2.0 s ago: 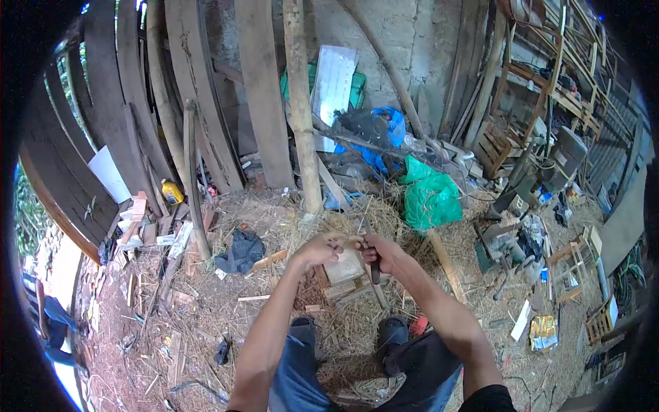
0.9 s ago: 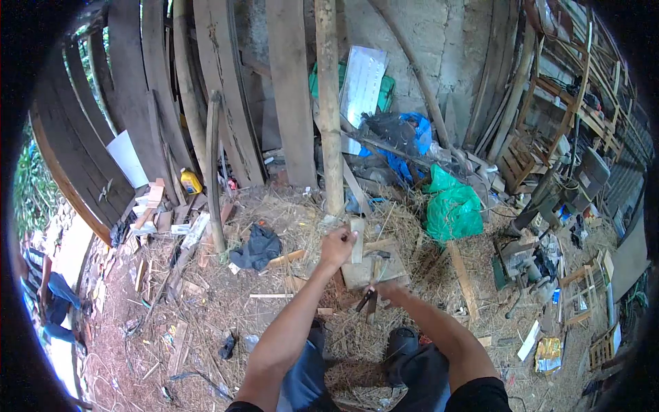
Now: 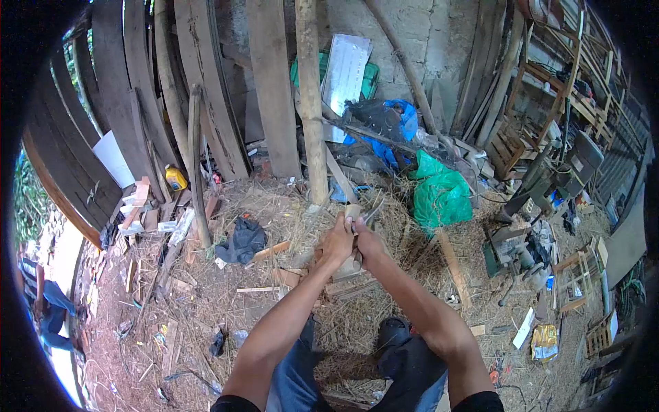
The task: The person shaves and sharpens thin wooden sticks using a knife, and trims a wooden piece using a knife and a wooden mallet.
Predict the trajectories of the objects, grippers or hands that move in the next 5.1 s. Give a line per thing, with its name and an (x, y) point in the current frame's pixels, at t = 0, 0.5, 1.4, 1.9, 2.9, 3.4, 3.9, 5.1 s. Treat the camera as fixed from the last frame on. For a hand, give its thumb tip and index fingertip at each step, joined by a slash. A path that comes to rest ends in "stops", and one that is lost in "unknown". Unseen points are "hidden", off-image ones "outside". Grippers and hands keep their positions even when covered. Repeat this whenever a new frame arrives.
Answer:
knife with dark handle: (368, 217) (338, 232) (363, 224) (346, 206) (351, 214) (354, 214) (346, 216) (344, 217)
wooden-handled hammer: (359, 245) (380, 223) (373, 226) (378, 220) (370, 225) (371, 226) (409, 219) (365, 220)
flat pale wooden piece: (351, 225) (341, 237) (352, 239) (355, 227) (351, 232) (351, 233) (348, 234) (353, 238)
left hand: (349, 218)/(342, 218) (337, 219)/(336, 225) (349, 218)/(345, 231) (333, 217)/(333, 214) (338, 222)/(344, 214) (339, 223)/(343, 216) (340, 223)/(346, 215) (355, 227)/(359, 219)
right hand: (359, 216)/(348, 224) (370, 219)/(369, 224) (361, 230)/(361, 216) (361, 223)/(367, 209) (353, 227)/(356, 215) (355, 226)/(358, 216) (397, 218)/(396, 226) (374, 238)/(382, 237)

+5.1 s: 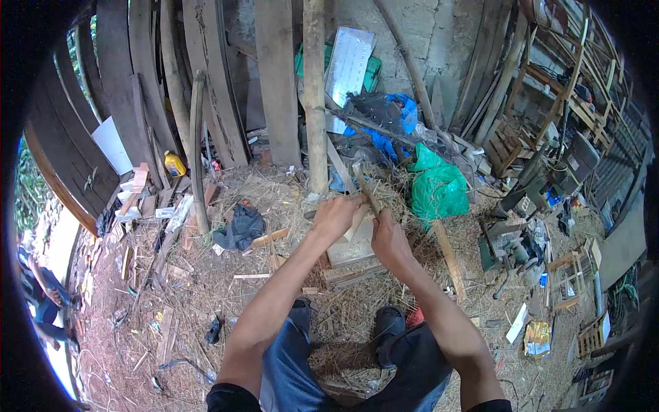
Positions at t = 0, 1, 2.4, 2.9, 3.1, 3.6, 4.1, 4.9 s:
knife with dark handle: (348, 200) (340, 202) (347, 215) (339, 224) (324, 226) (349, 224) stops
wooden-handled hammer: (371, 201) (380, 196) (402, 203) (365, 245) (372, 255) (389, 196) (377, 226) (379, 215)
flat pale wooden piece: (356, 220) (354, 212) (356, 214) (350, 218) (329, 216) (363, 211) (363, 204) (362, 205)
left hand: (358, 210)/(362, 202) (342, 210)/(332, 203) (346, 220)/(339, 214) (337, 226)/(330, 223) (321, 232)/(314, 232) (347, 231)/(338, 227) stops
right hand: (377, 221)/(384, 221) (382, 212)/(387, 211) (395, 210)/(397, 217) (374, 244)/(378, 239) (377, 264)/(382, 266) (384, 216)/(387, 219) (373, 237)/(377, 240) (374, 237)/(378, 237)

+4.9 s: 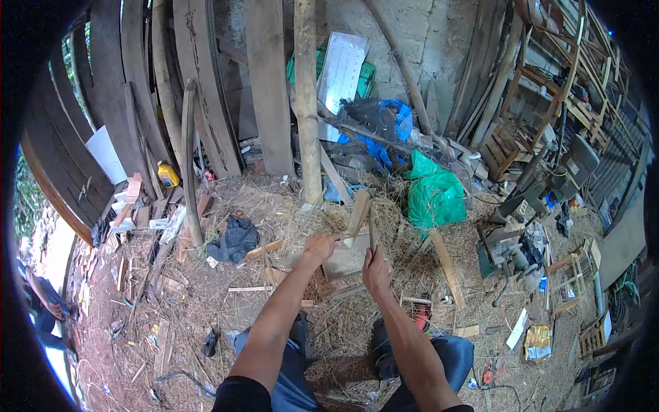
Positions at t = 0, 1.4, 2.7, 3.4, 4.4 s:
knife with dark handle: (342, 238) (341, 236) (380, 253) (352, 277) (340, 273)
wooden-handled hammer: (372, 235) (381, 256) (377, 296) stops
flat pale wooden piece: (356, 217) (348, 212) (352, 239) (342, 249) (324, 247)
left hand: (341, 244)/(337, 238) (333, 242)/(326, 240) (340, 232)/(315, 220) (349, 204)/(350, 212) (334, 198)/(331, 198)
right hand: (369, 252)/(373, 251) (376, 273)/(383, 273) (377, 240)/(375, 238) (348, 279)/(365, 290) (351, 279)/(354, 275)

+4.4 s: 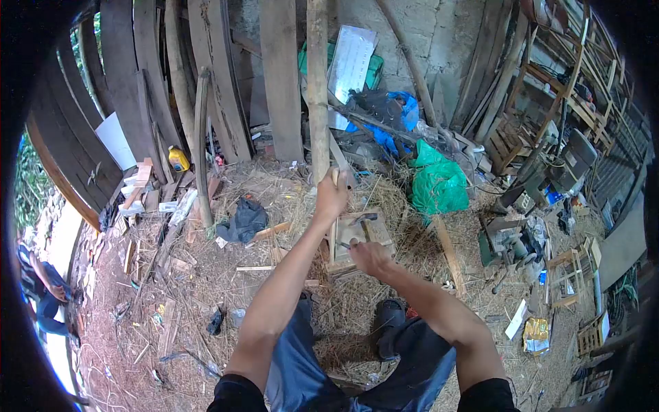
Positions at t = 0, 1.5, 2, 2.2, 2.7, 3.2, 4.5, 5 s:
knife with dark handle: (347, 246) (397, 208) (438, 202) (456, 203) (456, 196) (498, 198) (421, 177) (427, 174)
flat pale wooden piece: (334, 218) (378, 213) (398, 208) (389, 209) (388, 219) (389, 220) hidden hidden
thin wooden stick: hidden hidden (422, 205) (439, 206) (440, 211) hidden (373, 172) (403, 178)
left hand: (345, 173)/(342, 174) (392, 222)/(392, 230) (405, 224)/(401, 222) (395, 224)/(393, 223) (395, 233)/(392, 234) (390, 233)/(383, 232) (381, 196)/(381, 193) (387, 215)/(384, 205)
right hand: (357, 251)/(360, 248) (392, 222)/(394, 229) (434, 220)/(434, 225) (448, 219)/(450, 227) (444, 214)/(446, 221) (484, 205)/(481, 215) (410, 194)/(406, 200) (402, 192)/(396, 193)

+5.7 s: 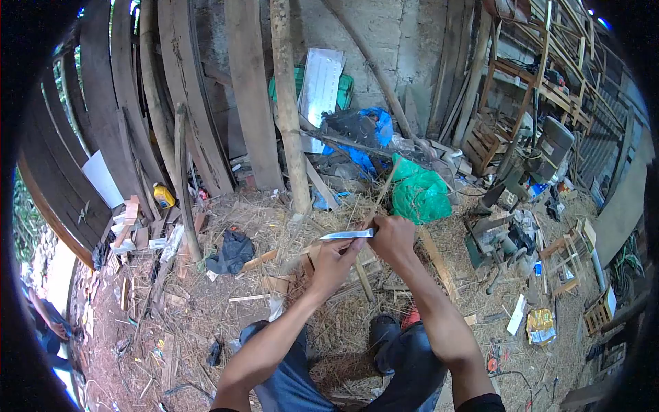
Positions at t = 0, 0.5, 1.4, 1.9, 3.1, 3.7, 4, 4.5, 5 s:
knife with dark handle: (353, 235) (401, 198) (341, 234) (429, 209) (356, 230) (427, 204) (423, 208) (429, 192) (438, 195)
thin wooden stick: (377, 206) (372, 226) (361, 212) (383, 232) (362, 213) (396, 240) (385, 226) (374, 226) (384, 231)
left hand: (361, 242)/(364, 234) (362, 249)/(365, 241) (349, 242)/(348, 256) (366, 262)/(375, 257) (350, 239)/(355, 227) (368, 271)/(377, 254) (368, 248)/(381, 244) (358, 248)/(374, 247) (365, 258)/(379, 256)
right hand: (371, 230)/(375, 229) (419, 209)/(421, 216) (362, 231)/(364, 234) (421, 220)/(427, 227) (374, 231)/(377, 231) (429, 217)/(433, 224) (416, 216)/(422, 226) (391, 208)/(388, 200) (400, 211)/(393, 212)

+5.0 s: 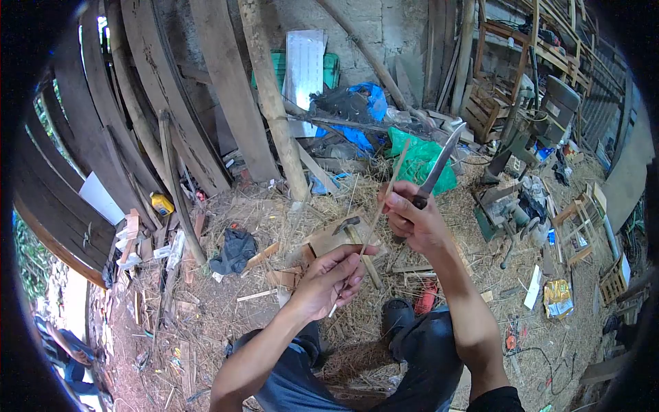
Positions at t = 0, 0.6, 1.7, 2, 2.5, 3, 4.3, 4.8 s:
knife with dark handle: (437, 171) (443, 168) (393, 187) (429, 202) (340, 226) (370, 196) (406, 186) (362, 210)
thin wooden stick: (375, 221) (378, 226) (370, 228) (372, 216) (342, 210) (359, 219) (376, 236) (364, 223)
left hand: (354, 256)/(373, 250) (364, 267)/(366, 237) (357, 250)/(368, 234) (356, 256)/(364, 243) (338, 226)/(341, 213) (354, 243)/(364, 238) (364, 251)/(373, 246) (347, 243)/(360, 238)
right hand: (391, 195)/(384, 197) (400, 193)/(388, 198) (419, 191)/(420, 196) (436, 211)/(442, 215) (360, 223)/(356, 216) (395, 198)/(389, 182) (430, 196)/(431, 201) (389, 210)/(393, 215)

